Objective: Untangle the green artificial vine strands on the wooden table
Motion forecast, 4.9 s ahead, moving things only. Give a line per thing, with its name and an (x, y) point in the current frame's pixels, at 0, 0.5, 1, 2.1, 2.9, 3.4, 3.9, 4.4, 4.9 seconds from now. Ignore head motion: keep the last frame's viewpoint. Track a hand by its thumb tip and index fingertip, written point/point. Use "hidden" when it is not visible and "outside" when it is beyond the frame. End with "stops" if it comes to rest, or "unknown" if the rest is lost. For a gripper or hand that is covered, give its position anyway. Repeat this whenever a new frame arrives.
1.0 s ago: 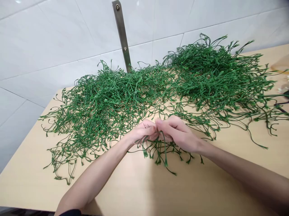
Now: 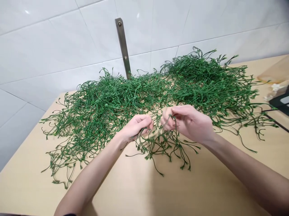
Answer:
tangled bunch of green vine strands: (159, 133) (149, 126) (142, 111) (150, 98) (153, 122) (154, 126) (156, 127) (157, 129) (158, 130)
left hand: (154, 117)/(149, 128) (147, 111)/(144, 113) (138, 97)/(136, 100) (127, 96)/(127, 92) (152, 116)/(154, 108) (151, 123)/(153, 120) (149, 122)/(156, 117) (151, 126)/(154, 131) (156, 127)/(155, 127)
right hand: (170, 108)/(176, 125) (161, 121)/(161, 130) (152, 131)/(147, 106) (180, 92)/(178, 92) (161, 119)/(158, 122) (151, 139)/(152, 142) (161, 131)/(163, 135) (161, 129)/(161, 134) (160, 126)/(159, 133)

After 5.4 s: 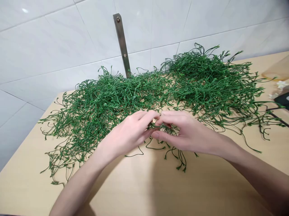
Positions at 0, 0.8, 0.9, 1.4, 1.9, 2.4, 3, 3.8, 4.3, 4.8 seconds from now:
left hand: (152, 129)/(157, 124) (155, 129)/(155, 113) (154, 130)/(155, 113) (155, 131)/(154, 117) (150, 128)/(155, 113) (151, 129)/(156, 116) (153, 126)/(155, 119) (153, 123)/(154, 122) (153, 123)/(152, 124) (151, 122)/(151, 124)
right hand: (152, 132)/(160, 134) (160, 131)/(167, 141) (161, 134)/(167, 143) (159, 125)/(158, 118) (156, 127)/(160, 134) (156, 128)/(160, 135) (158, 125)/(166, 135) (157, 128)/(163, 135) (157, 127)/(157, 132) (156, 127)/(157, 132)

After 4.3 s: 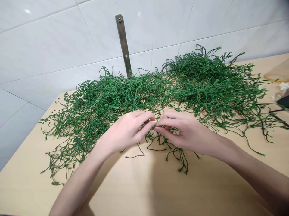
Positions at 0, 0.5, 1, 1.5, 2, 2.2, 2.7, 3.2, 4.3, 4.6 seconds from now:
tangled bunch of green vine strands: (156, 128) (155, 129) (156, 129) (155, 130) (156, 130) (155, 130) (156, 130) (155, 130) (162, 119) (163, 119)
left hand: (155, 124)/(154, 125) (153, 123)/(153, 125) (154, 124)/(153, 126) (154, 124)/(153, 126) (153, 124)/(153, 126) (154, 125)/(153, 126) (153, 124)/(153, 126) (153, 124)/(153, 127) (141, 116)/(156, 112) (153, 124)/(156, 118)
right hand: (159, 128)/(159, 134) (158, 128)/(159, 133) (157, 129)/(159, 134) (158, 129)/(162, 135) (158, 129)/(161, 136) (159, 129)/(160, 136) (158, 129)/(162, 136) (158, 129)/(163, 137) (170, 104)/(172, 112) (168, 104)/(171, 113)

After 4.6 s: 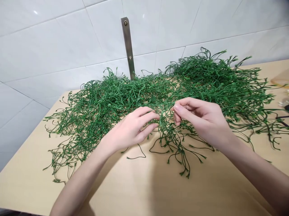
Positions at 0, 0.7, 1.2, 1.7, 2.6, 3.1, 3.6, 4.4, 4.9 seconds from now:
tangled bunch of green vine strands: (166, 121) (157, 119) (158, 122) (156, 124) (156, 124) (155, 126) (155, 127) stops
left hand: (156, 125)/(159, 120) (149, 117)/(154, 117) (151, 118)/(155, 116) (151, 120)/(155, 107) (149, 117)/(150, 118) (148, 118)/(150, 120) (148, 119)/(150, 121) (149, 121)/(151, 122) (150, 122)/(151, 123)
right hand: (172, 107)/(175, 115) (162, 121)/(161, 108) (162, 122)/(163, 125) (162, 124)/(159, 126) (162, 125)/(157, 123) (160, 128)/(157, 128) (160, 129)/(157, 131) (159, 130)/(158, 133) (158, 132)/(158, 136)

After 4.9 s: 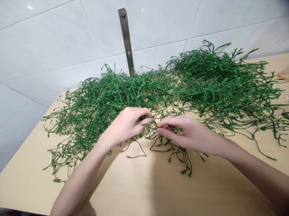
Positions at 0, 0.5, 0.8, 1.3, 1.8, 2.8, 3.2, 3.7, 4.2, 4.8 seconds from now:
tangled bunch of green vine strands: (154, 127) (155, 127) (156, 124) (158, 120) (158, 116) (160, 122) (148, 105) (146, 103) (144, 102) (147, 103)
left hand: (150, 120)/(151, 121) (149, 120)/(150, 121) (151, 119)/(150, 120) (151, 113)/(149, 116) (151, 108)/(147, 111) (163, 126)/(162, 117) (146, 104)/(138, 104) (142, 102)/(135, 101) (138, 100)/(131, 100) (121, 101)/(125, 101)
right hand: (159, 131)/(159, 135) (160, 133)/(160, 133) (163, 128)/(164, 131) (165, 117)/(168, 119) (169, 108)/(170, 119) (162, 120)/(161, 121) (176, 110)/(176, 105) (164, 118)/(157, 113) (158, 120)/(155, 110) (176, 105)/(172, 100)

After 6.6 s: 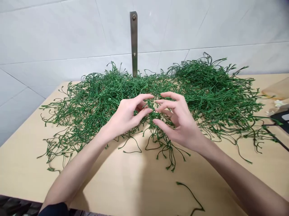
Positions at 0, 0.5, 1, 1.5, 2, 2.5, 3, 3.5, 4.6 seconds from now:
tangled bunch of green vine strands: (154, 113) (157, 105) (160, 109) (159, 109) (158, 103) (163, 96) (161, 110) (158, 119) (160, 122)
left hand: (152, 112)/(156, 100) (140, 94)/(139, 94) (150, 102)/(143, 101) (143, 100)/(144, 99) (134, 94)/(138, 95) (135, 95)/(138, 98) (131, 104)/(145, 98) (157, 110)/(155, 110) (155, 114)/(156, 114)
right hand: (157, 121)/(155, 113) (173, 103)/(169, 102) (181, 97)/(182, 97) (164, 108)/(170, 114) (176, 101)/(179, 103) (180, 102)/(179, 105) (180, 105)/(169, 105) (168, 117)/(158, 114) (168, 120)/(165, 126)

